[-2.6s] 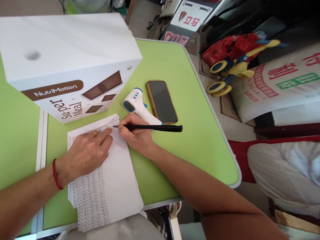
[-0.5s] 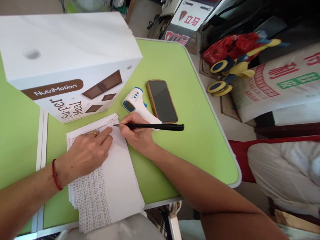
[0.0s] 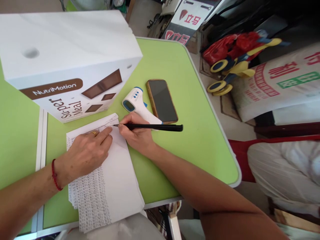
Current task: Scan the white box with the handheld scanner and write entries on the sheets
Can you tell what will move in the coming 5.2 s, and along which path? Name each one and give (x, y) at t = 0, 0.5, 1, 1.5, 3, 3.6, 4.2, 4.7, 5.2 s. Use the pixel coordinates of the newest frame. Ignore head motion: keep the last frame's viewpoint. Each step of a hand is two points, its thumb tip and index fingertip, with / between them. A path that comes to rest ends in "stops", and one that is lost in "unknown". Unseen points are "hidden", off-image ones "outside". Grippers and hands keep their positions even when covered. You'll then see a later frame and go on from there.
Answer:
black pen: (149, 127) (151, 125) (150, 125) (150, 125) (156, 125) (147, 127) (147, 128) (147, 128) (150, 127)
left hand: (100, 144)/(106, 143) (101, 143)/(106, 143) (100, 144)/(106, 144) (100, 143)/(106, 143) (103, 139)/(113, 128) (102, 142)/(108, 141) stops

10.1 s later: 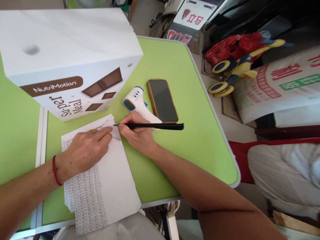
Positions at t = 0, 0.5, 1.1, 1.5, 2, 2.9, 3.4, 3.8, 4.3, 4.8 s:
black pen: (149, 125) (149, 125) (151, 125) (150, 125) (151, 125) (152, 125) (151, 125) (156, 124) stops

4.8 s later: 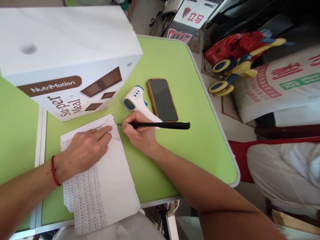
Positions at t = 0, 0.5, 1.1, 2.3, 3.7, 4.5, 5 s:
black pen: (154, 125) (153, 124) (159, 127) (127, 130) stops
white and blue handheld scanner: (139, 104) (139, 104) (139, 104) (134, 101) (123, 143) (112, 152) (112, 150)
white NutriMotion box: (70, 63) (70, 63) (70, 63) (70, 63) (78, 84) (84, 102) (85, 102)
stack of written paper sheets: (99, 173) (99, 173) (99, 173) (111, 204) (85, 226) stops
left hand: (101, 139)/(105, 141) (102, 140)/(105, 142) (103, 140)/(106, 141) (103, 152)/(109, 151) (73, 114)/(45, 87) (70, 122)/(61, 113) (73, 122)/(62, 113)
right hand: (124, 124)/(128, 129) (124, 125)/(128, 129) (127, 121)/(128, 123) (133, 112)/(134, 102) (118, 168)/(112, 153) (107, 168)/(106, 158) (108, 165)/(105, 158)

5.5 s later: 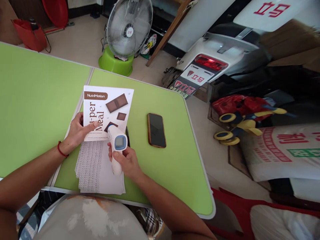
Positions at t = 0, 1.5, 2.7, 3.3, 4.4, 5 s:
black pen: (128, 137) (128, 137) (151, 147) (140, 143) (138, 147) (145, 138)
white and blue handheld scanner: (117, 145) (140, 121) stops
white NutriMotion box: (107, 113) (102, 96) stops
stack of written paper sheets: (99, 166) (99, 166) (99, 166) (108, 155) stops
left hand: (99, 123)/(92, 115) (94, 117)/(76, 103) (109, 157)/(114, 143) (108, 156)/(112, 140) (108, 156)/(109, 144) (106, 156)/(112, 144)
right hand: (112, 152)/(110, 152) (128, 133)/(132, 131) (141, 133)/(136, 128) (126, 134)/(128, 130) (126, 138)/(124, 131) (127, 134)/(128, 133)

